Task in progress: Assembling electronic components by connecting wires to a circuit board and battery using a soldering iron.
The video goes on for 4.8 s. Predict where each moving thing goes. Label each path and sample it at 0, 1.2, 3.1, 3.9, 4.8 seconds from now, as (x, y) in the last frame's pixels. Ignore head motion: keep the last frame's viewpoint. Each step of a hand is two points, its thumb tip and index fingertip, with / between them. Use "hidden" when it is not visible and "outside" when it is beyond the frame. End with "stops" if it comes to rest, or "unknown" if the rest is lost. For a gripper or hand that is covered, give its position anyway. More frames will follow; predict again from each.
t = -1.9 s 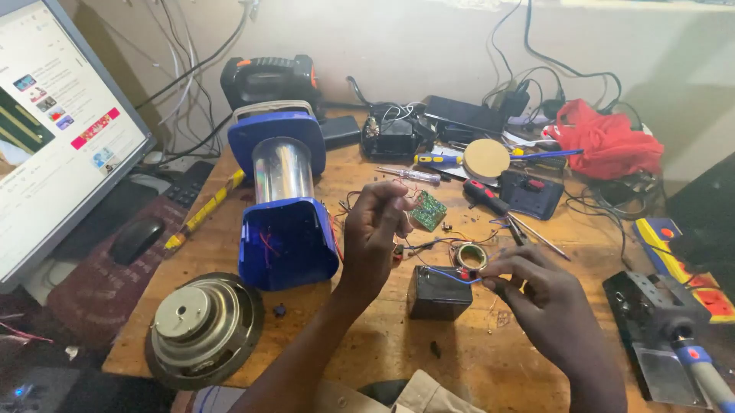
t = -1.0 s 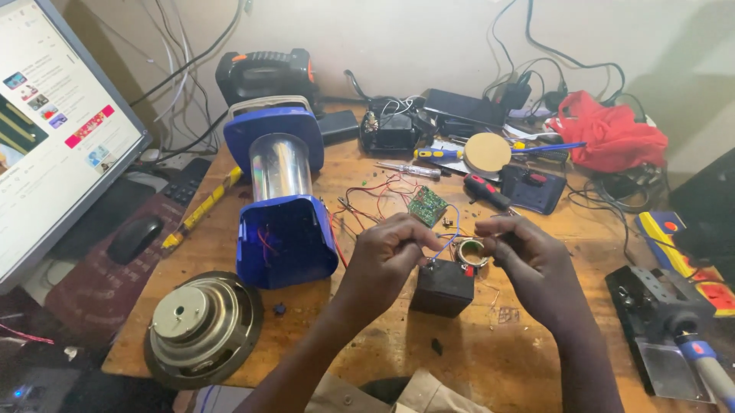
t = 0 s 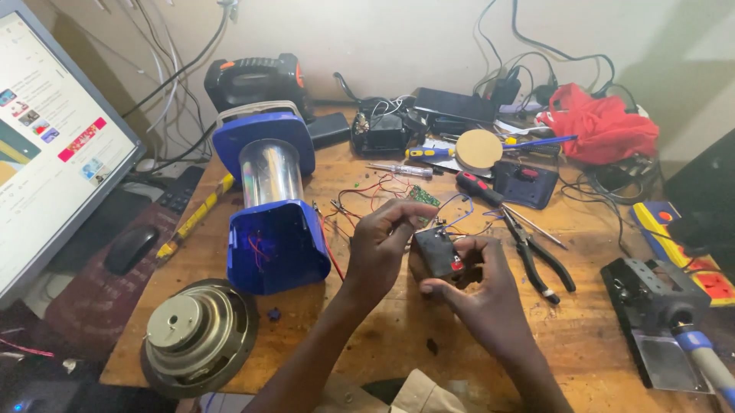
black battery: (436, 255) (447, 267) (443, 258) stops
blue soldering iron: (702, 353) (702, 353) hidden (538, 330) (541, 331)
left hand: (414, 222)/(434, 215) (453, 243)/(454, 234) (434, 263)/(431, 260) (454, 268)/(425, 265) (456, 267)/(427, 266)
right hand: (425, 284)/(457, 252) (483, 235)/(479, 229) unknown

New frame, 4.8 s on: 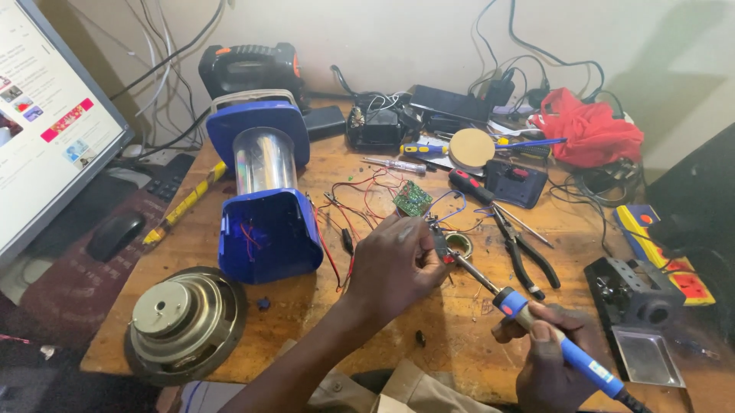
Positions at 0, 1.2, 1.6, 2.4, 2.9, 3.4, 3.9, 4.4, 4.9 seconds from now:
blue soldering iron: (532, 320) (527, 319) (517, 323) (529, 325) (593, 321) outside outside (669, 330) (681, 349)
left hand: (450, 259)/(421, 257) (443, 262)/(421, 258) (434, 257)/(419, 257) (439, 259)/(420, 259) (420, 239)/(417, 239) (424, 223)/(422, 222) (434, 206)/(442, 204) (438, 199)/(429, 182) (434, 181)/(413, 142)
right hand: (538, 322)/(534, 310) (534, 323)/(533, 314) (526, 326)/(525, 314) (537, 331)/(535, 318) (598, 320)/(592, 303) outside outside (663, 318)/(631, 317) (464, 189)/(455, 178)

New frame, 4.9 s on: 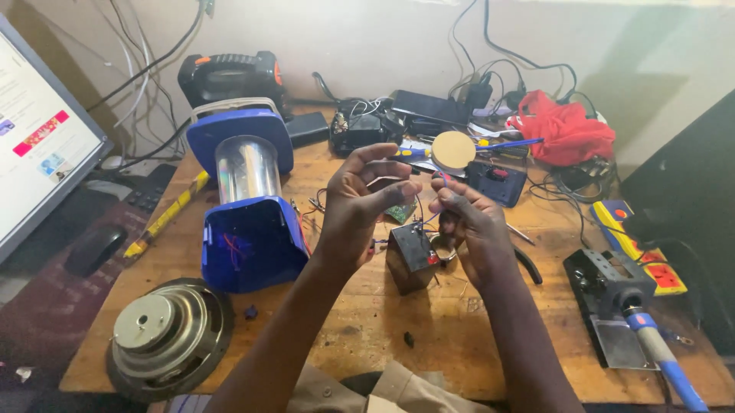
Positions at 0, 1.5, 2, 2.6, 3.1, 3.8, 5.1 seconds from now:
blue soldering iron: (650, 338) (650, 338) (650, 338) (650, 338) (650, 338) (679, 330) (626, 309)
blue wire: (419, 203) (414, 171) (421, 187) hidden hidden (424, 190) (424, 190)
thin silver solder wire: hidden hidden (362, 247) (470, 207) (412, 274) (401, 290) (388, 294)
left hand: (413, 186)/(392, 149) (410, 210)/(403, 199) (416, 207)/(414, 204) (443, 230)/(451, 210) (450, 205)/(446, 197) (435, 208)/(427, 206) (411, 224)/(406, 226)
right hand: (445, 192)/(436, 182) (465, 220)/(464, 212) (463, 263)/(464, 258) (487, 187)/(495, 168) (460, 210)/(453, 208) (694, 330)/(674, 324) (634, 312)/(647, 313)

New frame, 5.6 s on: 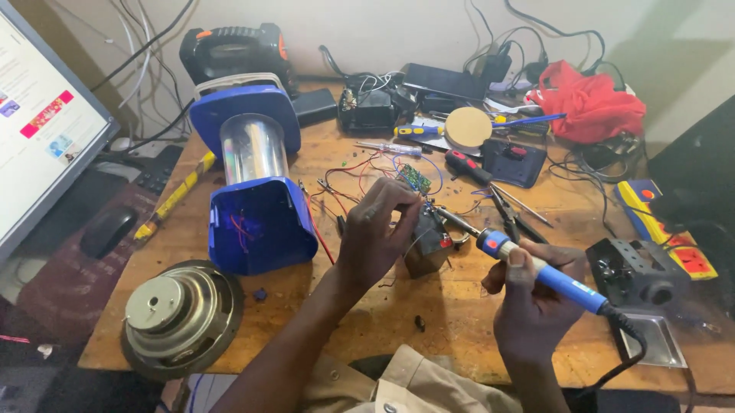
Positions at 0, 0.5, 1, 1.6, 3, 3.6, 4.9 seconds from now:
blue soldering iron: (519, 258) (517, 258) (510, 260) stops
thin silver solder wire: (399, 266) (401, 260) (409, 246) (413, 243) (415, 241) (418, 239) (413, 244)

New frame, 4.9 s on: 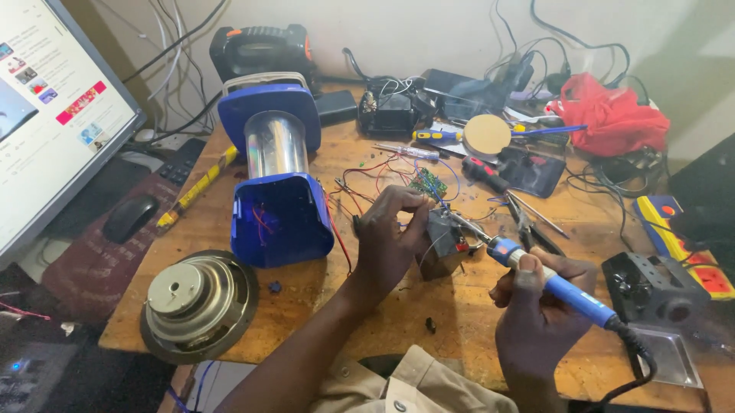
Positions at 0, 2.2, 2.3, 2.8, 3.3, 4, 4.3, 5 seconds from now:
blue soldering iron: (528, 267) hidden (699, 329) hidden hidden hidden hidden (695, 351)
left hand: (428, 205)/(423, 207) (430, 205)/(427, 204) (430, 206)/(428, 205) (424, 201)/(422, 199) (430, 207)/(428, 205) (442, 225)/(448, 217) (439, 227)/(450, 217) (442, 224)/(436, 227)

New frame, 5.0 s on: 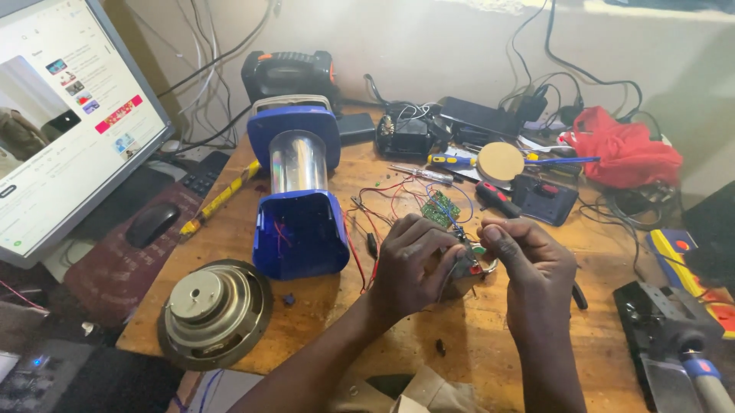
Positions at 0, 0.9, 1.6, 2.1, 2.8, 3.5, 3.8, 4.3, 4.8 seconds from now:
blue wire: (469, 201) (469, 201) (469, 201) (447, 192) (424, 185) (428, 183) (428, 174) (456, 150) (535, 167)
left hand: (460, 247)/(453, 250) (443, 230)/(445, 230) (449, 227)/(450, 215) (453, 218)/(457, 214) (444, 206)/(446, 203) (460, 194)/(473, 186) (473, 187)/(485, 178) (480, 164)/(496, 173) (508, 166)/(534, 155)
right hand: (489, 231)/(485, 227) (579, 232)/(577, 232) (527, 274)/(531, 264) (493, 249)/(496, 237) (488, 258)/(492, 239) (472, 211)/(473, 207) (481, 193)/(481, 190) (482, 196)/(489, 187) (529, 277)/(555, 277)

